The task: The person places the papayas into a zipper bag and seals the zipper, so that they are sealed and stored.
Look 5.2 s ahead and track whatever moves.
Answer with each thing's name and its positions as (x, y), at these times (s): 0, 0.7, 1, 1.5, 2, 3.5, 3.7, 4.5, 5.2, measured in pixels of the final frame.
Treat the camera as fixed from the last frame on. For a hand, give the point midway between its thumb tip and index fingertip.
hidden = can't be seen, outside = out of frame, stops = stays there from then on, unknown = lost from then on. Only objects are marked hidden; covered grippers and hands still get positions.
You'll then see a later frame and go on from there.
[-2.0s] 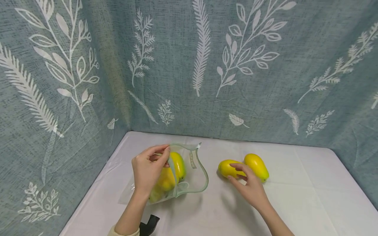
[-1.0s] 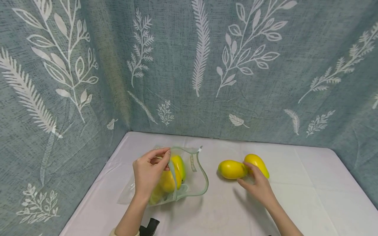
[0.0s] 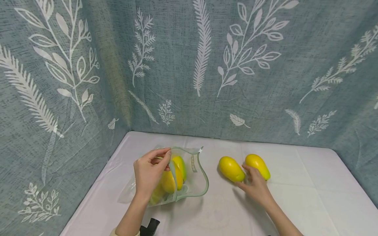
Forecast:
yellow papaya: (232, 169) (230, 169) (230, 171) (228, 170) (225, 168) (190, 176) (189, 179) stops
right hand: (231, 172) (227, 172) (226, 173) (225, 172) (223, 171) (194, 171) (192, 173) (216, 175) (240, 174)

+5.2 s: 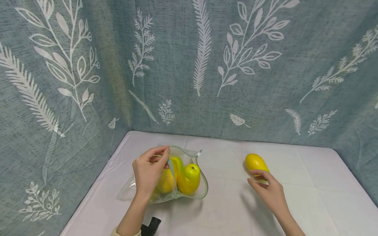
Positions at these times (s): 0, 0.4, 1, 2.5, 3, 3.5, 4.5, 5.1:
yellow papaya: (257, 166) (257, 166) (257, 167) (257, 166) (252, 167) (243, 168) (224, 182) (216, 186)
right hand: (240, 174) (249, 174) (255, 172) (253, 169) (249, 169) (241, 170) (226, 181) (218, 184)

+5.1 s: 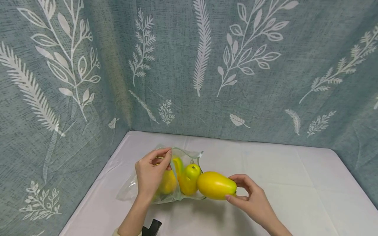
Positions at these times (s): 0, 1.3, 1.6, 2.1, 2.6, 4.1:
clear zipper bag with green seal: (168, 178) (165, 177) (165, 178) (166, 180) (169, 188) (171, 189)
yellow papaya: (189, 180) (189, 180) (179, 179) (185, 180) (191, 182) (191, 182)
yellow papaya: (216, 186) (176, 175) (164, 181) (169, 178) (175, 186) (175, 186)
left hand: (165, 151) (167, 148) (168, 149) (180, 161) (208, 195) (205, 161)
right hand: (217, 184) (178, 175) (189, 171) (197, 165) (206, 166) (206, 165)

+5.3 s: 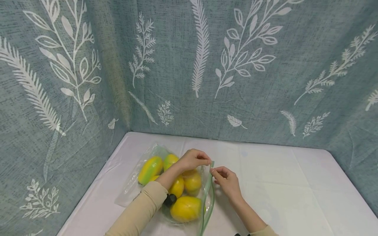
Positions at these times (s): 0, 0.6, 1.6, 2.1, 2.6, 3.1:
left hand: (203, 160) (201, 158) (197, 150) (194, 147) (194, 147) (191, 146)
right hand: (203, 169) (201, 172) (200, 181) (199, 189) (199, 193) (198, 201)

